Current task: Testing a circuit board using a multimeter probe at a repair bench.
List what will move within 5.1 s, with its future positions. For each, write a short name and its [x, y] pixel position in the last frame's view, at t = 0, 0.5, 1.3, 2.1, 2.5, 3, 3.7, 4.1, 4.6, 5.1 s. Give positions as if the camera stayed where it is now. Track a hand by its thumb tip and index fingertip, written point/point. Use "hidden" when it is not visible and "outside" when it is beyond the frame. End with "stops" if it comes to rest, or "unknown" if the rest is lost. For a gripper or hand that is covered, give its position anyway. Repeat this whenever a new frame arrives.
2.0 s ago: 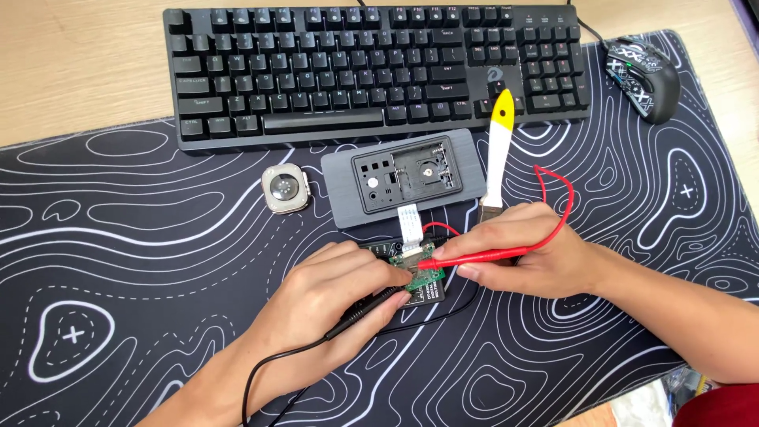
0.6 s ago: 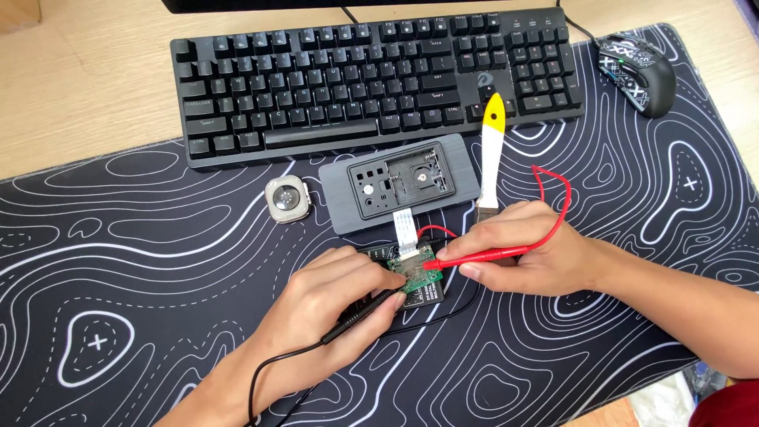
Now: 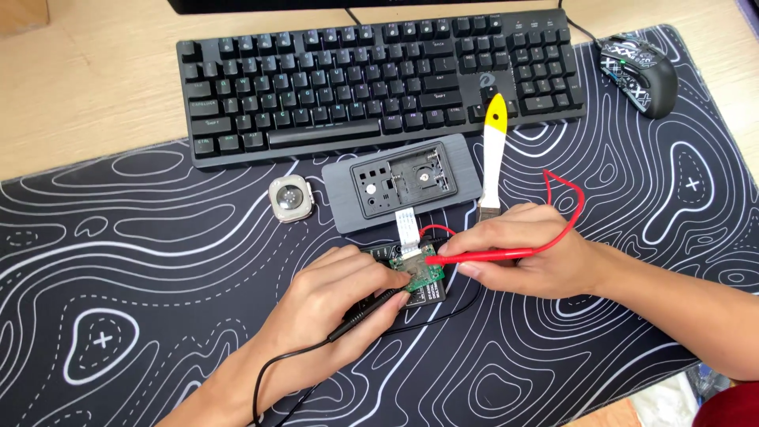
red multimeter probe: [479, 256] [470, 262] [471, 261] [475, 262] [475, 263] [479, 269] [481, 275] [479, 278] [479, 276] [477, 284]
right hand: [462, 272]/[445, 252] [457, 279]/[435, 258] [461, 280]/[440, 258] [462, 279]/[439, 258] [461, 280]/[438, 258] [461, 286]/[440, 267] [465, 287]/[444, 271] [463, 291]/[442, 272] [464, 290]/[439, 271] [466, 292]/[445, 275]

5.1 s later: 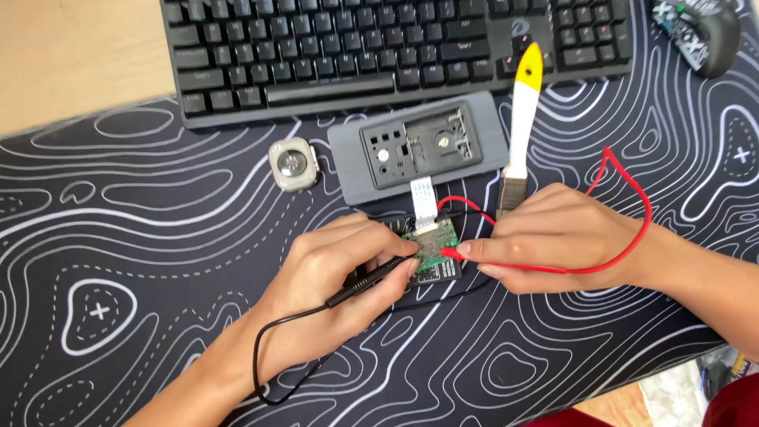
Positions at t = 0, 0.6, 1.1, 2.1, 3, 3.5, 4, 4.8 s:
red multimeter probe: [498, 262] [497, 267] [499, 264] [509, 252] [516, 239] [523, 226] [510, 238] [516, 233]
right hand: [484, 271]/[462, 252] [480, 271]/[458, 253] [482, 270]/[459, 249] [487, 266]/[465, 245] [493, 253]/[476, 230] [498, 239]/[485, 219] [488, 248]/[470, 225] [490, 244]/[475, 226]

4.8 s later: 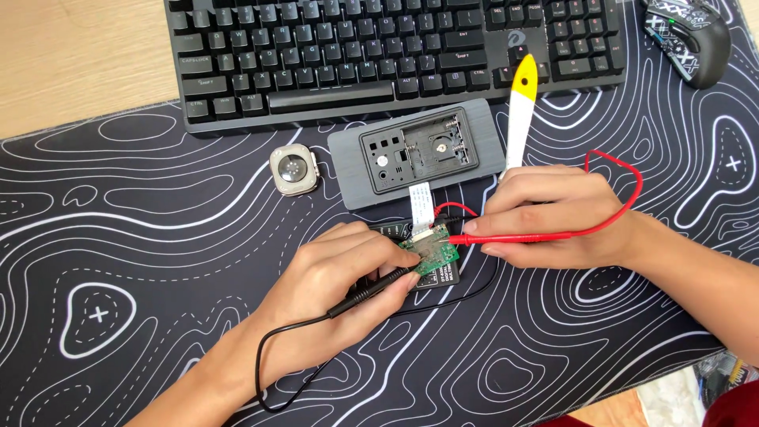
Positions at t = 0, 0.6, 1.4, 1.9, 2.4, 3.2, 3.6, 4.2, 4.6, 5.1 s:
red multimeter probe: [510, 238] [501, 239] [495, 244] [508, 237] [498, 242] [505, 235] [497, 239] [512, 231] stops
right hand: [484, 249]/[470, 231] [494, 251]/[462, 241] [483, 260]/[455, 235] [484, 254]/[466, 225] [475, 257]/[454, 231] [485, 253]/[463, 225] [477, 256]/[454, 230] [492, 248]/[472, 223] [486, 252]/[464, 225] [487, 252]/[464, 226]

